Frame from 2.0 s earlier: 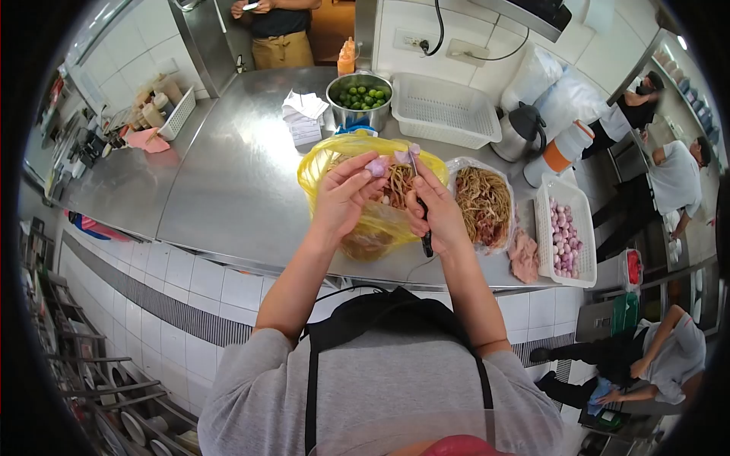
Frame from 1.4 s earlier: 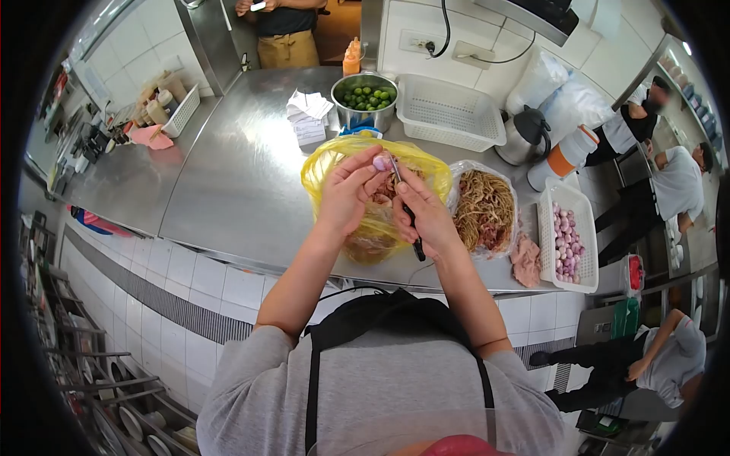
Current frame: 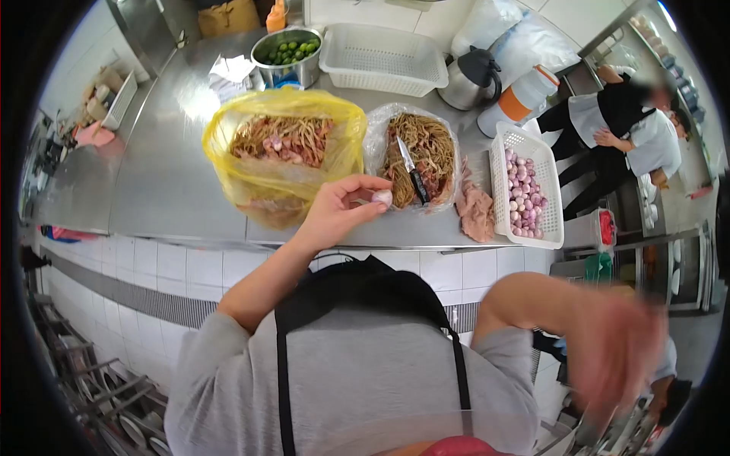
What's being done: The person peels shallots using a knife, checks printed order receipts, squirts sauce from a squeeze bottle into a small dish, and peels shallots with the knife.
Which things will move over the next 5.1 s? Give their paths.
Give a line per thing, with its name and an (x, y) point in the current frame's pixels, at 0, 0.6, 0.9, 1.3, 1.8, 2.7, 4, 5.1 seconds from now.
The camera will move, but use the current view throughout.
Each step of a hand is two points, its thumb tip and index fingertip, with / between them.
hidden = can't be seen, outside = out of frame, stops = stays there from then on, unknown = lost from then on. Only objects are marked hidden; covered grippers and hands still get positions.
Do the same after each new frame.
black-handled paring knife: (412, 171) (412, 171) (412, 171) (412, 171) (412, 171) (412, 171) (453, 207) (410, 208)
small purple shallot: (382, 198) (450, 219) (492, 223) (538, 201) hidden hidden hidden hidden
left hand: (381, 203)/(386, 179) (454, 225)/(456, 213) (492, 228)/(497, 217) (539, 214)/(545, 195) (472, 236)/(482, 226) (389, 190)/(391, 186) (415, 192)/(413, 184) (402, 169)/(398, 160)
right hand: (610, 335)/(622, 338) (616, 439)/(625, 440) (617, 433)/(626, 434) (622, 419)/(632, 416) (621, 420)/(629, 418) (418, 184)/(427, 175) (444, 198)/(441, 196) (414, 184)/(407, 173)

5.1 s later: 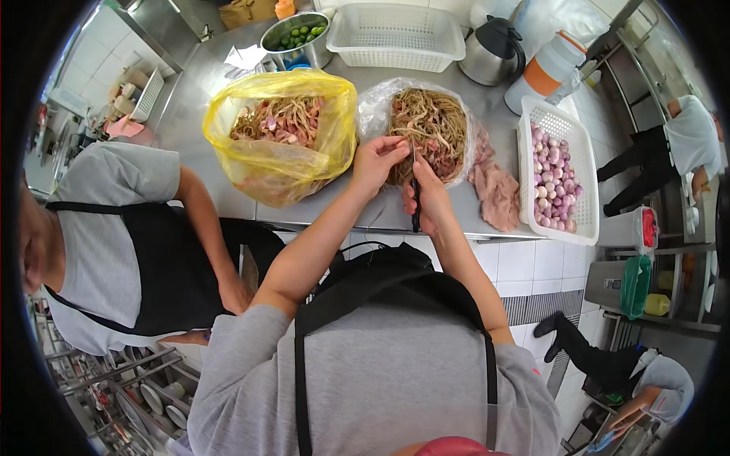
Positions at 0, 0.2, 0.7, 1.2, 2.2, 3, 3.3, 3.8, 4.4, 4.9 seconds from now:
black-handled paring knife: (415, 188) (413, 182) (420, 172) (437, 162) (306, 160) (293, 140) (284, 132) (289, 145) (277, 144) (285, 145)
small purple shallot: (404, 145) (405, 147) (410, 146) (412, 141) (281, 126) (259, 123) (250, 125) (252, 128) (242, 125) (242, 123)
left hand: (406, 146)/(403, 136) (408, 152)/(405, 138) (402, 139)/(404, 130) (401, 139)/(409, 126) (285, 131)/(280, 113) (255, 130)/(252, 109) (251, 133)/(245, 113) (246, 137)/(245, 112) (242, 128)/(238, 110) (239, 126)/(238, 107)
right hand: (417, 161)/(413, 150) (419, 155)/(411, 151) (427, 149)/(422, 154) (449, 139)/(435, 136) (298, 141)/(291, 123) (291, 111)/(286, 121) (276, 125)/(274, 106) (276, 124)/(268, 110) (266, 127)/(259, 107) (270, 125)/(259, 106)

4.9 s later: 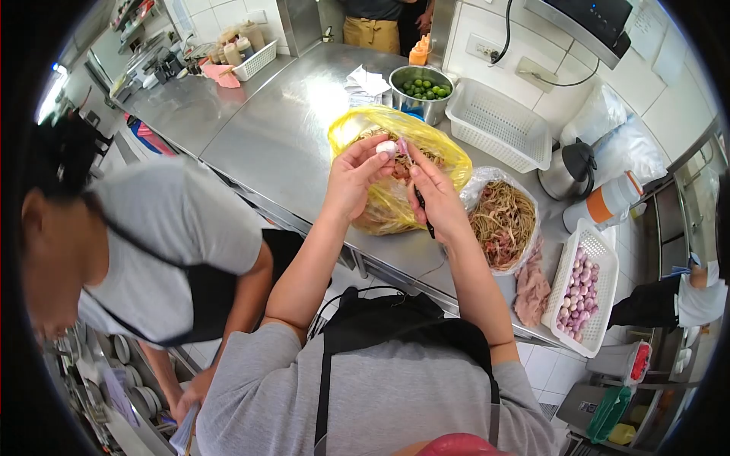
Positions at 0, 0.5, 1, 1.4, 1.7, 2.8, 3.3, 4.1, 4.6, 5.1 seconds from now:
black-handled paring knife: (416, 188) (422, 187) (409, 183) (403, 173) (403, 159) (363, 144) (370, 142) (371, 138) (350, 145) (361, 149)
small purple shallot: (387, 149) (387, 152) (389, 146) (385, 137) (381, 130) (365, 126) (362, 118) (362, 111) (366, 115) (367, 121)
left hand: (385, 151)/(388, 134) (379, 152)/(389, 135) (388, 146)/(389, 129) (384, 137)/(389, 121) (373, 130)/(383, 116) (362, 124)/(376, 113) (359, 117)/(371, 107) (358, 116)/(366, 103) (365, 121)/(369, 106) (358, 115)/(372, 106)
right hand: (414, 166)/(406, 144) (421, 167)/(414, 142) (407, 165)/(401, 142) (406, 158)/(400, 136) (410, 149)/(408, 127) (378, 142)/(385, 124) (387, 141)/(396, 126) (385, 145)/(395, 126) (367, 136)/(380, 119) (378, 142)/(389, 122)

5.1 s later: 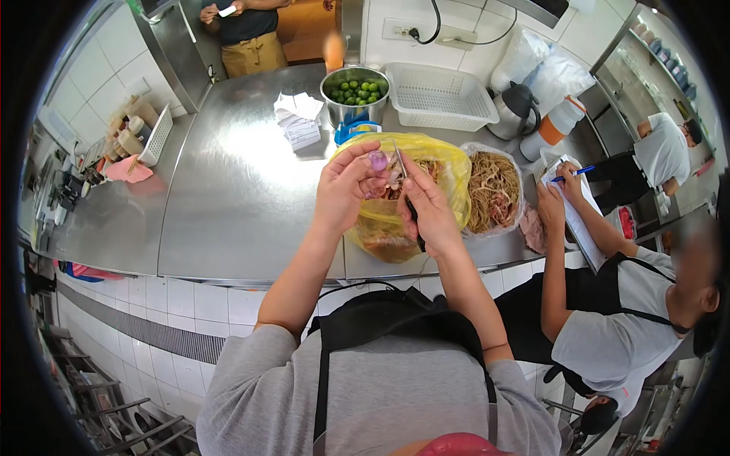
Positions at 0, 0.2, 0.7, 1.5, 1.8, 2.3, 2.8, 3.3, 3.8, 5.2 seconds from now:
black-handled paring knife: (409, 198) (417, 192) (427, 156) (422, 162) (440, 169) (503, 222) (515, 212) (523, 204) (528, 212) (528, 212)
small purple shallot: (378, 161) (375, 163) (354, 158) (395, 170) (421, 174) (540, 182) hidden hidden hidden hidden
left hand: (367, 158)/(373, 141) (369, 161)/(377, 144) (351, 163)/(355, 139) (398, 177)/(397, 144) (423, 180)/(426, 147) (504, 233)/(513, 229) (506, 203)/(506, 197) (502, 193)/(508, 184) (508, 193)/(496, 200) (537, 239)/(536, 238)
right hand: (407, 179)/(400, 153) (417, 173)/(410, 147) (412, 167)/(418, 171) (416, 174)/(421, 166) (424, 176)/(421, 170) (538, 183)/(543, 177) (543, 197)/(548, 193) (527, 195)/(539, 181) (543, 157)/(539, 161) (548, 235)/(549, 237)

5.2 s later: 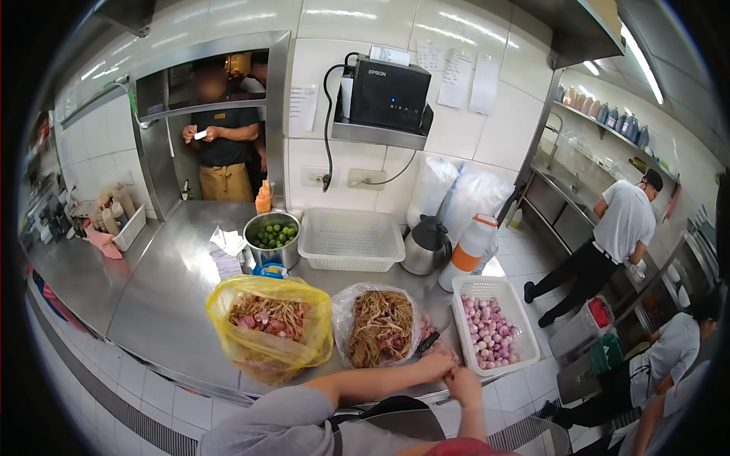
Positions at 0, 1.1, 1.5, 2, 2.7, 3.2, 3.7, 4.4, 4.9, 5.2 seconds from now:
white printed order receipt: hidden (388, 253) (437, 407) outside outside hidden hidden hidden hidden hidden
white printed order receipt: hidden (354, 212) (422, 392) outside outside hidden hidden hidden hidden hidden
white printed order receipt: hidden (318, 185) (379, 440) hidden hidden hidden hidden hidden hidden hidden
left hand: (447, 370)/(448, 369) (353, 275)/(364, 248) (379, 433)/(410, 412) outside outside unknown
right hand: (453, 365)/(456, 366) (410, 256)/(425, 225) (446, 424)/(438, 419) outside unknown

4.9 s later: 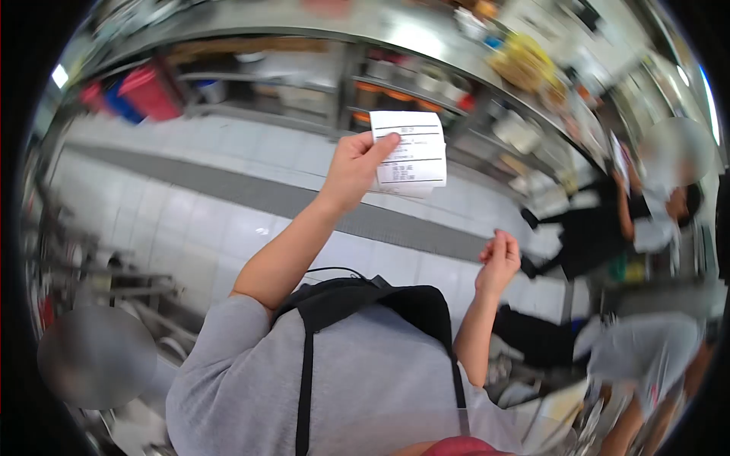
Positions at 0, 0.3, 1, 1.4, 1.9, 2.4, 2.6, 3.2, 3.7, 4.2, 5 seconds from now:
white printed order receipt: (408, 149) (189, 111) (98, 105) (78, 121) (48, 151) hidden hidden hidden hidden hidden hidden
white printed order receipt: (405, 190) (200, 144) (107, 106) (71, 134) (49, 157) hidden hidden hidden hidden (94, 57) (229, 3)
left hand: (401, 137)/(411, 142) (174, 108)/(189, 104) (94, 109)/(100, 109) (74, 122)/(75, 123) (46, 158)/(47, 160) unknown
right hand: (508, 238)/(502, 237) (302, 134)/(301, 138) (124, 87)/(124, 88) (83, 112)/(84, 113) (49, 142)/(49, 145) unknown

